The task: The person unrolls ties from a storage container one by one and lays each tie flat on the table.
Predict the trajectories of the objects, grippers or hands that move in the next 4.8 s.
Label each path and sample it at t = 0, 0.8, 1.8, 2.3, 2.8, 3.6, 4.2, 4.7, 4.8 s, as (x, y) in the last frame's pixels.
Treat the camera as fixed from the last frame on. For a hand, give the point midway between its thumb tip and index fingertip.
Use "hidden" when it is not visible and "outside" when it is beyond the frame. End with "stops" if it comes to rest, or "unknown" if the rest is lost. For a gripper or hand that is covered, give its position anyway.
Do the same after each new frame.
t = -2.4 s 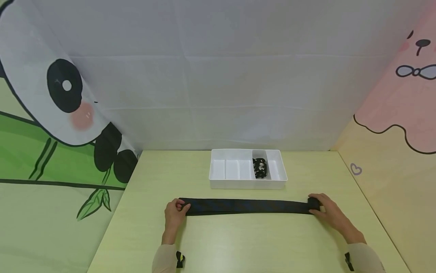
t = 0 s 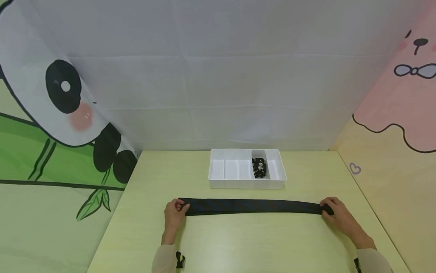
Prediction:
plain black tie: (253, 206) (255, 206) (257, 206) (259, 206) (261, 206) (264, 207) (267, 206) stops
right hand: (314, 208) (318, 207) (325, 206) (331, 207) (336, 207) (343, 205) (355, 207) (358, 207) (358, 206)

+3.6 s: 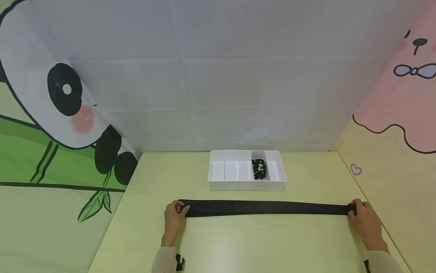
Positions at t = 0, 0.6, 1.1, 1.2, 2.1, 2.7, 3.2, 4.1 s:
right hand: (344, 206) (356, 208) (359, 208) (360, 208) (355, 208) (355, 209) stops

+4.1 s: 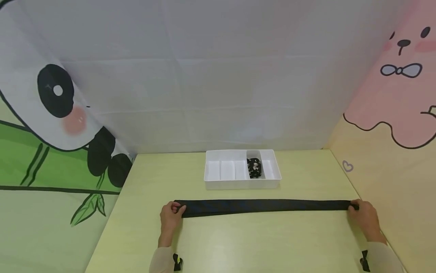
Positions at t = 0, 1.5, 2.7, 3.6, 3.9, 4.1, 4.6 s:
right hand: (344, 203) (330, 181) (311, 168) (296, 162) (292, 161) (288, 161) (281, 160)

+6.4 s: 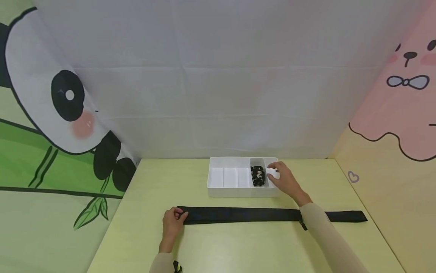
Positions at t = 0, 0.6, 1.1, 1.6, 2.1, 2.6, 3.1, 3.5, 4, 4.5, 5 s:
right hand: (262, 171) (255, 172) (249, 173) (249, 173) (248, 175) (249, 174) (248, 175) (249, 174) (249, 173) (249, 170) (251, 169)

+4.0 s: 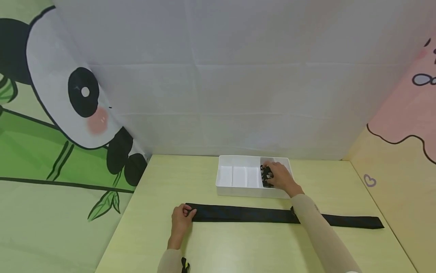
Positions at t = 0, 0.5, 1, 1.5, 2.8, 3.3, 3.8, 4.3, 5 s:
black floral tie: (267, 175) (268, 173) (269, 172) (270, 172) (272, 175) (270, 179) (267, 185) (260, 190) (251, 196)
right hand: (259, 173) (259, 170) (261, 169) (262, 170) (265, 173) (264, 177) (259, 183) (253, 188) (244, 194)

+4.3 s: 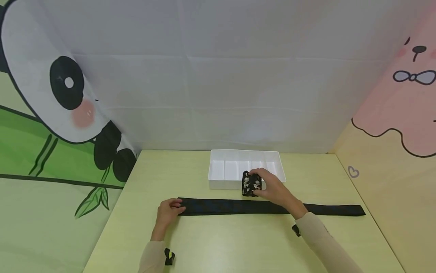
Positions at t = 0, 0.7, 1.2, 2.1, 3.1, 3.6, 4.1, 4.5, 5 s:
black floral tie: (251, 184) (243, 189) (235, 193) (223, 199) (210, 209) (200, 216) (192, 222) (187, 225) (184, 227)
left hand: (177, 205) (177, 205) (176, 204) (172, 212) (171, 223) (172, 227) (171, 227) stops
right hand: (245, 182) (236, 187) (228, 191) (216, 196) (201, 207) (191, 212) (183, 218) (178, 221) (174, 223)

